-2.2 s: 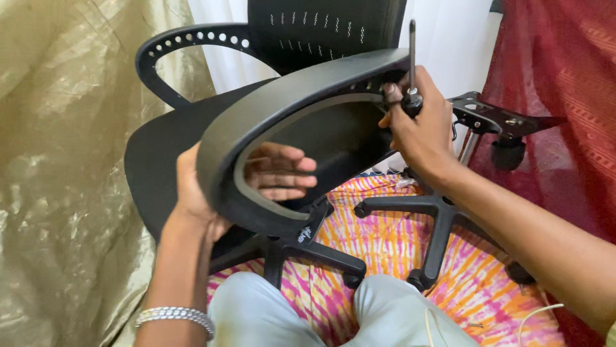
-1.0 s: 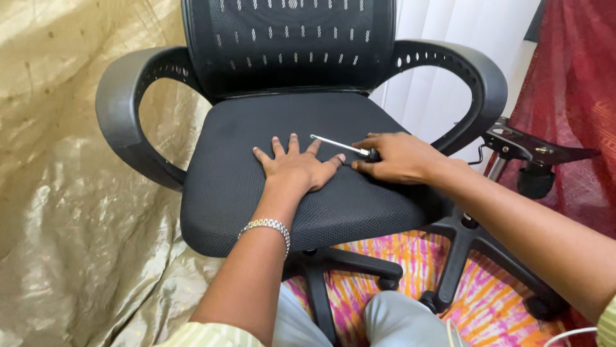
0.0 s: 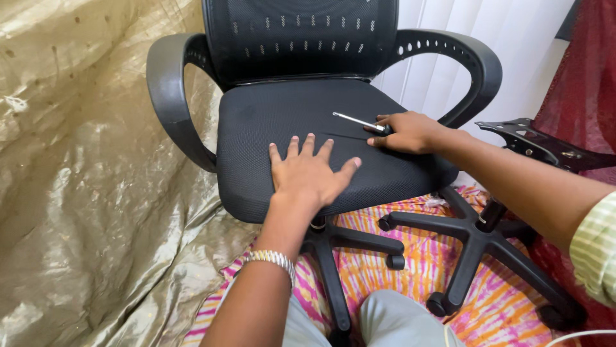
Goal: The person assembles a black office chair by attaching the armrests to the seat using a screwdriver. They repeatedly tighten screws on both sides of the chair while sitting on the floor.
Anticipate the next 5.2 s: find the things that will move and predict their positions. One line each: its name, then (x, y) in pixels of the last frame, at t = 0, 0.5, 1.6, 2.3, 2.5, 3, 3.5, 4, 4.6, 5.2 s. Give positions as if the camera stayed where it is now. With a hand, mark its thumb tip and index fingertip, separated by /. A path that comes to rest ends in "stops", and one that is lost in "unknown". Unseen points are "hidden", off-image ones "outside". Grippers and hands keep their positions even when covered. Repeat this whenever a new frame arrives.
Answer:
black office chair: (316, 135) (309, 129) (313, 135) (315, 131) (315, 130) (299, 126) (292, 129) (307, 136) (310, 138) (301, 138)
black-handled screwdriver: (380, 129) (385, 133) (370, 165) (376, 157) (379, 156) (371, 117) (390, 97) (445, 99) (446, 167) (452, 144)
left hand: (359, 164)/(329, 139) (370, 176)/(326, 136) (324, 194)/(310, 148) (193, 118)/(154, 85) (188, 114)/(159, 94) (231, 100)/(220, 119) (378, 143)/(364, 149) (195, 118)/(166, 110) (229, 133)/(211, 143) (427, 190)/(390, 146)
right hand: (372, 144)/(378, 125) (371, 142)/(372, 127) (360, 195)/(351, 150) (362, 162)/(367, 148) (367, 158)/(368, 145) (349, 120)/(368, 138) (372, 113)/(362, 127) (421, 109)/(407, 118) (444, 149)/(436, 160) (440, 144)/(424, 151)

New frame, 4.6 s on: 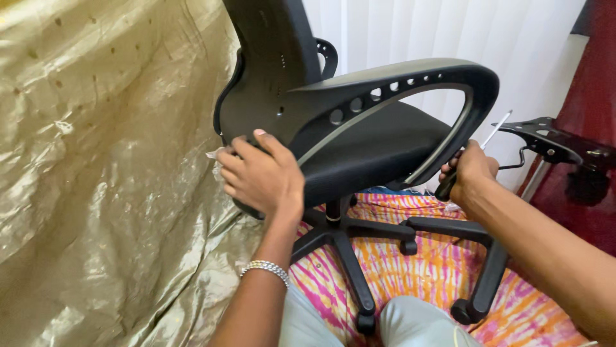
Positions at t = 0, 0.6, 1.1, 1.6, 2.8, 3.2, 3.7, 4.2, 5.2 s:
black office chair: (332, 135) (323, 135) (342, 121) (353, 113) (339, 109) (339, 103) (339, 100) (338, 102) (346, 111)
black-handled screwdriver: (469, 159) (473, 136) (497, 141) (446, 145) (339, 121) (339, 122) (327, 133) (334, 126) (365, 168)
left hand: (259, 131)/(242, 141) (449, 178)/(411, 137) (481, 185)/(472, 150) (351, 102)/(359, 71) (278, 106)/(285, 103) (278, 106)/(286, 99) (279, 110)/(286, 102) (276, 108)/(284, 103) (281, 107)/(291, 117)
right hand: (466, 142)/(457, 153) (461, 136)/(445, 145) (485, 131)/(492, 122) (440, 143)/(423, 124) (353, 134)/(336, 110) (344, 108)/(329, 132) (332, 125)/(319, 149) (332, 114)/(311, 132) (385, 195)/(373, 161)

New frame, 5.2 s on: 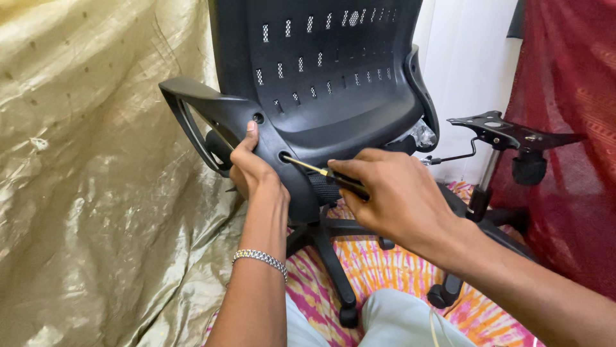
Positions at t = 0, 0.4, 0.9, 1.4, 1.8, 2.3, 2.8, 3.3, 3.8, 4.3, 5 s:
black office chair: (313, 125) (313, 121) (307, 127) (318, 117) (298, 127) (293, 133) (293, 123) stops
black-handled screwdriver: (332, 175) (336, 181) (356, 176) (453, 136) (487, 122) (483, 120) (488, 106) (482, 106) (482, 113) (486, 107) (485, 107)
left hand: (252, 126)/(263, 135) (251, 127)/(255, 133) (228, 126)/(234, 137) (273, 99)/(261, 79) (430, 86)/(423, 70) (429, 98)/(419, 77) (440, 105)/(409, 86) stops
right hand: (352, 198)/(339, 168) (334, 173)/(332, 184) (364, 181)/(351, 167) (458, 144)/(465, 124) (495, 125)/(493, 113) (485, 128)/(484, 109) (496, 121)/(480, 93) (485, 120)/(499, 99) (488, 105)/(480, 113) (487, 114)/(492, 100) (487, 118)/(484, 103)

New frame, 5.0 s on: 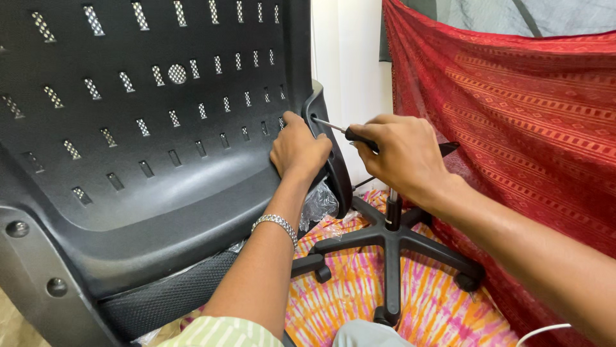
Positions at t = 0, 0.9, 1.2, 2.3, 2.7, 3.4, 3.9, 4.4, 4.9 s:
black-handled screwdriver: (354, 135) (352, 141) (358, 132) (354, 121) (352, 128) (371, 160) (371, 179) (368, 166) (368, 177)
left hand: (322, 137)/(292, 126) (321, 134)/(292, 123) (320, 135)/(292, 122) (320, 136)/(305, 98) (321, 137)/(301, 99) (320, 135)/(293, 127) stops
right hand: (358, 144)/(353, 131) (351, 146)/(341, 129) (360, 127)/(356, 133) (364, 126)/(361, 111) (352, 138)/(361, 126) (379, 172)/(374, 155) (378, 192)/(377, 165) (374, 176)/(370, 151) (370, 171)/(374, 179)

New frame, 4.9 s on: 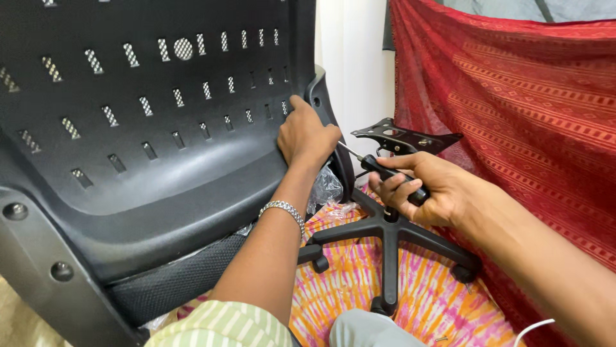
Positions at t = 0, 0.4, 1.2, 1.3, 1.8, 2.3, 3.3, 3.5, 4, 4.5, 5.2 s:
black-handled screwdriver: (377, 168) (378, 155) (380, 149) (379, 152) (381, 156) (379, 154) stops
right hand: (379, 161)/(383, 170) (388, 166)/(389, 150) (394, 166)/(392, 144) (391, 166)/(393, 145) (392, 165)/(395, 148) (388, 163)/(387, 145) (383, 158)/(379, 143) (388, 147)/(382, 154) (385, 166)/(376, 148) (373, 156)/(378, 155) (381, 149)/(380, 165)

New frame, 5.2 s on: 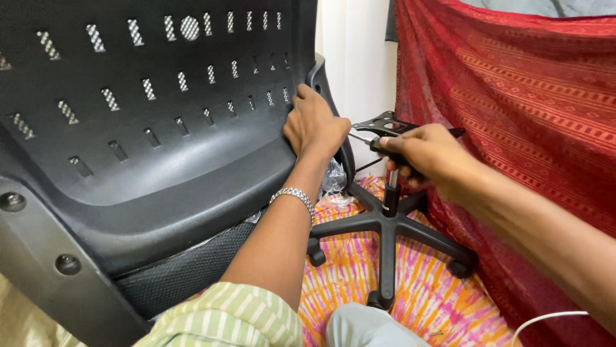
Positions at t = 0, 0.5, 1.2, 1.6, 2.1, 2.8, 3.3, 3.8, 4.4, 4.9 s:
black office chair: (193, 156) (192, 153) (193, 150) (197, 155) (214, 175) (165, 193) (185, 174) (202, 165) (206, 166) (207, 172)
black-handled screwdriver: (380, 146) (383, 142) (395, 162) (409, 160) (371, 126) (268, 172) (296, 155) (341, 91) (345, 92) (351, 94)
left hand: (339, 123)/(306, 97) (340, 120)/(308, 96) (336, 123)/(307, 98) (303, 161)/(288, 124) (106, 242)/(101, 223) (199, 102)/(187, 142) outside outside/(10, 185) (26, 188)/(29, 192) (26, 197)/(37, 200)
right hand: (385, 142)/(384, 158) (392, 153)/(393, 135) (387, 168)/(407, 182) (387, 171)/(400, 188) (353, 123)/(350, 112) (251, 194)/(242, 167) (273, 162)/(271, 165) (320, 105)/(334, 101) (322, 107)/(333, 107) (323, 108)/(331, 107)

